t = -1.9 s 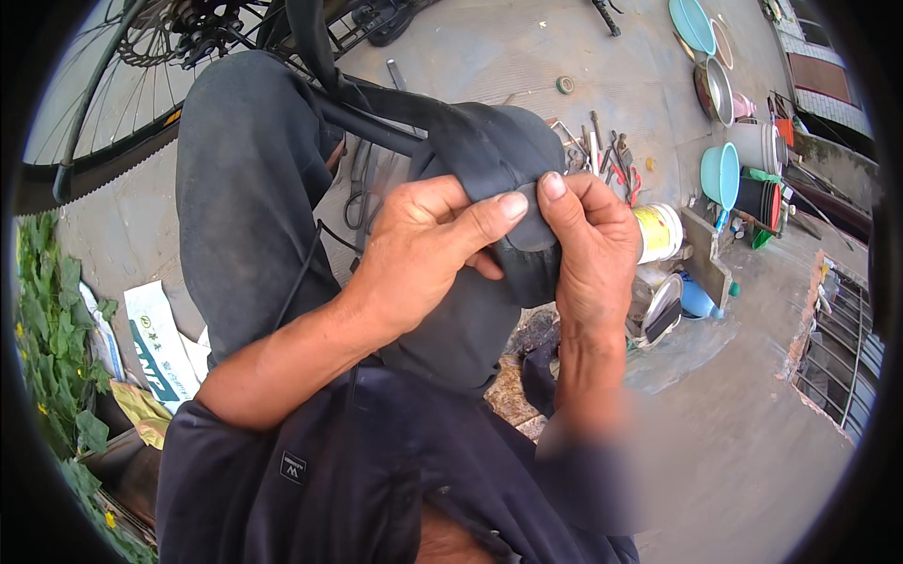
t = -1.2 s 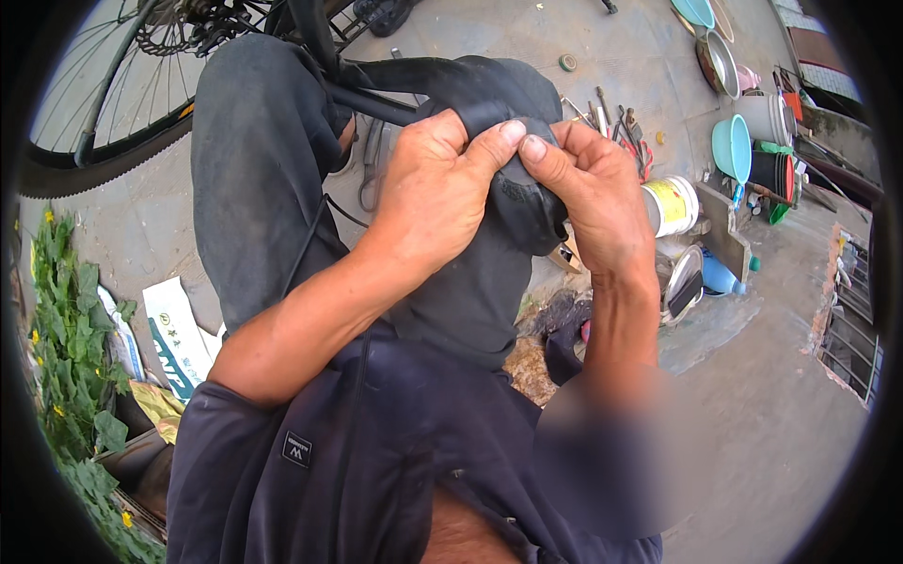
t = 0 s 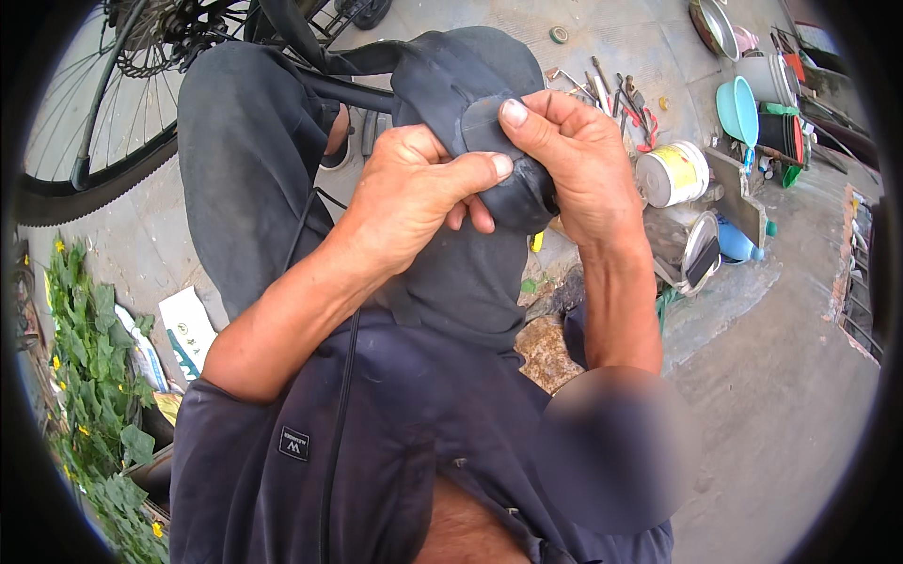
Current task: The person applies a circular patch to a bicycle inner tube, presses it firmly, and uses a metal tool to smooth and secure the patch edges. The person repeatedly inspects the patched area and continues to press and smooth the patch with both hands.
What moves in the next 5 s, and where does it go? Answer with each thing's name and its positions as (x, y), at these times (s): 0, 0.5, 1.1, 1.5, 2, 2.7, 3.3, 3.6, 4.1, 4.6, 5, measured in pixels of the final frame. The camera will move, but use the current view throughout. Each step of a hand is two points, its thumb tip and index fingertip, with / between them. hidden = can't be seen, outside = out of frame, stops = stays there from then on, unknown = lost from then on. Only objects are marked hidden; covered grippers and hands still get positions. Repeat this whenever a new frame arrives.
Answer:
black bicycle inner tube with round patch: (459, 102) (453, 103) (469, 103) (466, 101) (466, 111) (462, 106) (467, 103) (464, 115) (486, 116) (481, 138) (483, 134)
left hand: (508, 161)/(503, 176) (503, 171)/(510, 175) (508, 153)/(511, 165) (516, 157)/(521, 165) (514, 174)/(492, 195) (508, 120)/(502, 174) (501, 129)/(470, 198) (499, 138)/(472, 202) (533, 207)/(506, 227) (523, 197)/(492, 217) (517, 210)/(519, 210)
right hand: (507, 108)/(502, 114) (513, 147)/(503, 142) (543, 149)/(519, 129) (513, 111)/(511, 135) (508, 121)/(512, 150) (500, 147)/(520, 167) (503, 167)/(499, 158) (501, 177)/(497, 164) (524, 145)/(509, 154) (520, 157)/(515, 181) (525, 153)/(530, 154)

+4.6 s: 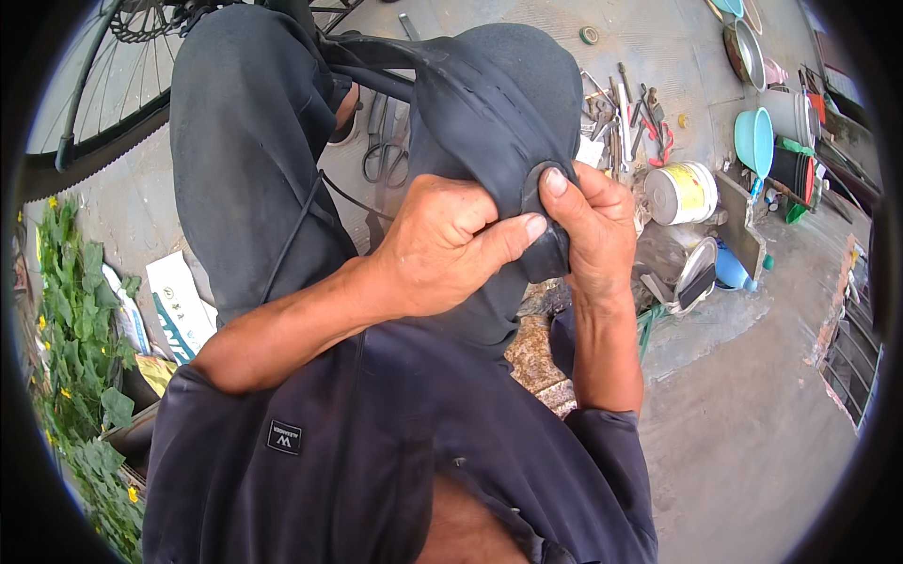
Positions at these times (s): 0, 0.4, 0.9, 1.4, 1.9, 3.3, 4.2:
black bicycle inner tube with round patch: (505, 141) (508, 136) (517, 137) (505, 133) (495, 122) (491, 137) (487, 138)
left hand: (541, 214)/(504, 228) (532, 223)/(533, 222) (547, 225)/(540, 235) (537, 220)/(490, 233) (543, 224)/(492, 239) (533, 183)/(513, 218) (519, 204)/(496, 238)
right hand: (545, 169)/(534, 193) (553, 170)/(554, 166) (530, 194)/(537, 164) (531, 154)/(556, 188) (526, 141)/(533, 170) (546, 141)/(551, 206) (534, 183)/(527, 195)

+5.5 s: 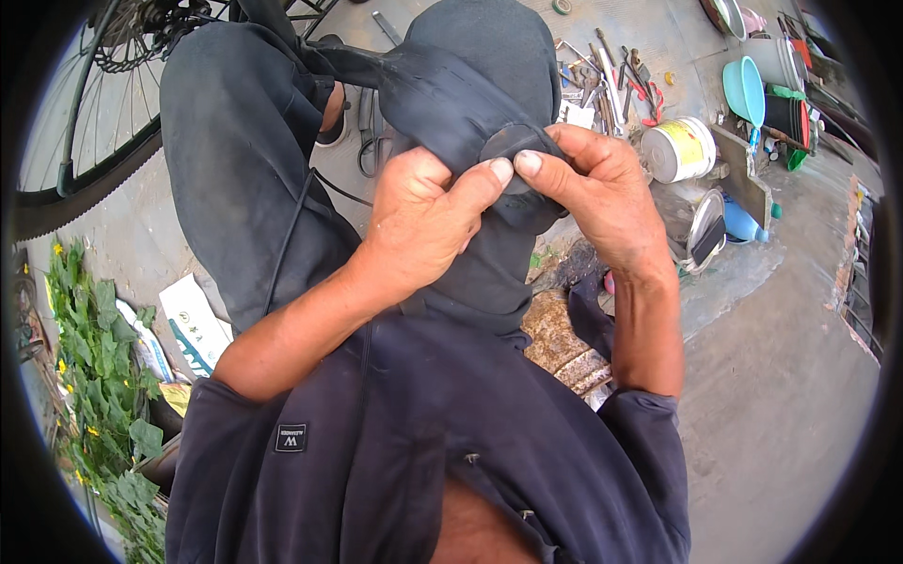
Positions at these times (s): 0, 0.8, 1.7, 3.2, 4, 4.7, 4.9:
black bicycle inner tube with round patch: (463, 116) (460, 113) (465, 157) (514, 205) (529, 185) (488, 179) (487, 182)
left hand: (504, 164)/(495, 197) (512, 181)/(510, 194) (454, 232)/(430, 219) (510, 165)/(499, 157) (496, 199)/(513, 165) (476, 204)/(503, 166) (472, 205)/(499, 167)
right hand: (518, 160)/(519, 175) (517, 156)/(523, 162) (531, 180)/(521, 171) (545, 156)/(535, 165) (533, 214)/(520, 186) (516, 212)/(525, 183) (512, 213)/(525, 182)

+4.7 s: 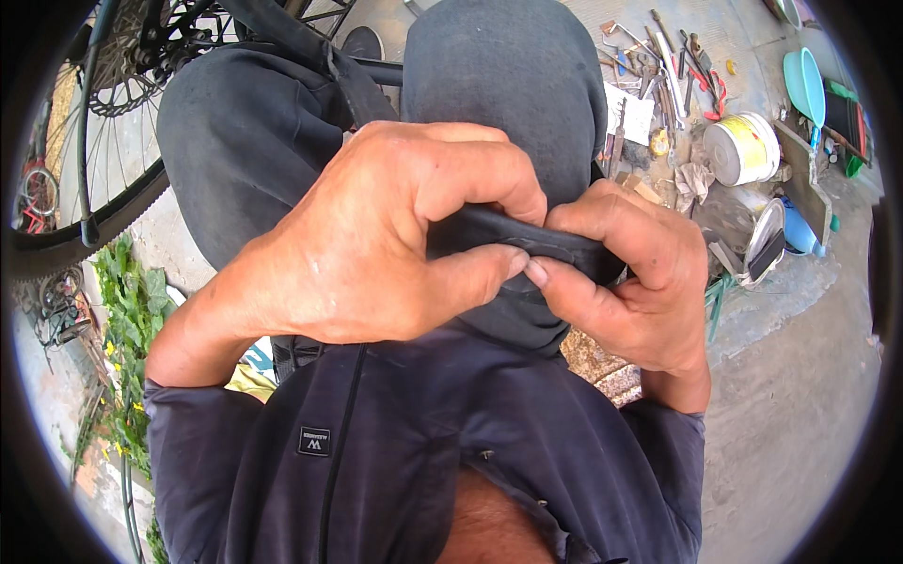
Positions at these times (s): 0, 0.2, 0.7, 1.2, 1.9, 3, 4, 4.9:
black bicycle inner tube with round patch: (508, 230) (507, 233) (499, 231) (490, 183) (459, 232) (415, 77) (447, 54) (424, 54)
left hand: (493, 260)/(523, 221) (488, 260)/(517, 222) (489, 257)/(510, 228) (504, 197)/(513, 198) (441, 176)/(450, 103) (342, 22)/(434, 20) (565, 128)/(548, 124) (501, 97)/(510, 124)
right hand: (542, 264)/(552, 235) (537, 264)/(552, 233) (536, 263)/(549, 241) (550, 210)/(559, 196) (545, 249)/(536, 225) (515, 192)/(515, 119) (551, 31)/(532, 98) outside/(481, 64)

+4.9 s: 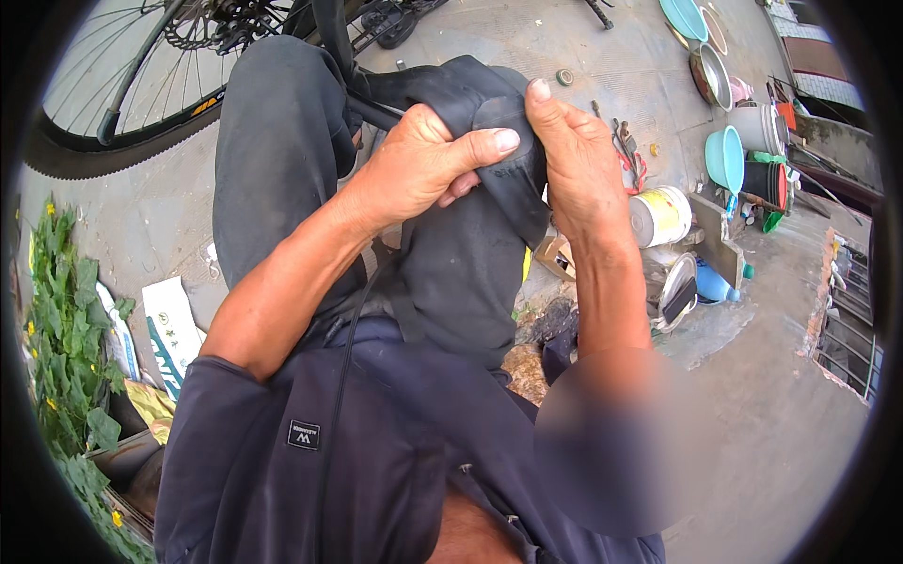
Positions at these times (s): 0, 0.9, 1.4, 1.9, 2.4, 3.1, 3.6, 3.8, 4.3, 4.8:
black bicycle inner tube with round patch: (473, 99) (459, 108) (423, 56) (407, 49) (430, 56) (459, 87) (434, 88) (441, 81) (478, 121) (476, 135)
left hand: (517, 134)/(510, 155) (518, 115)/(528, 120) (461, 47)/(474, 68) (438, 36)/(445, 57) (464, 54)/(469, 63) (452, 86)/(460, 160) (480, 108)/(478, 157) (472, 96)/(474, 157) (464, 75)/(474, 120) (482, 161)/(465, 181)
right hand: (538, 77)/(500, 115) (497, 149)/(483, 159) (461, 89)/(461, 109) (434, 85)/(437, 109) (459, 96)/(465, 115) (532, 78)/(469, 110) (488, 82)/(464, 120) (511, 112)/(500, 139) (538, 205)/(562, 193) (516, 145)/(522, 161)

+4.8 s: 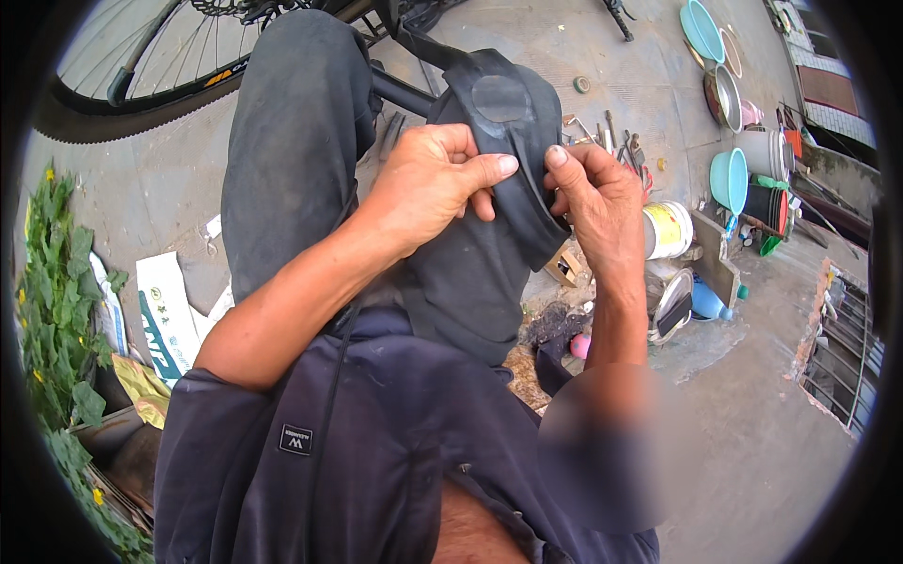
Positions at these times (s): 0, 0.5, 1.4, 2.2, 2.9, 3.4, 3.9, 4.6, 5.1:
black bicycle inner tube with round patch: (508, 134) (501, 147) (511, 126) (505, 107) (524, 96) (510, 90) (531, 88) (528, 93) (523, 92)
left hand: (513, 161)/(493, 179) (500, 178)/(479, 191) (485, 193)/(517, 144) (498, 208)/(515, 146) (522, 220)/(538, 150) (522, 222)/(540, 153) (539, 218)/(554, 156) stops
right hand: (547, 149)/(548, 164) (524, 153)/(536, 168) (534, 164)/(539, 173) (525, 101)/(552, 121) (545, 107)/(586, 101) (528, 100)/(562, 82) (555, 97)/(568, 82) (565, 91)/(563, 86) (544, 98)/(566, 89)

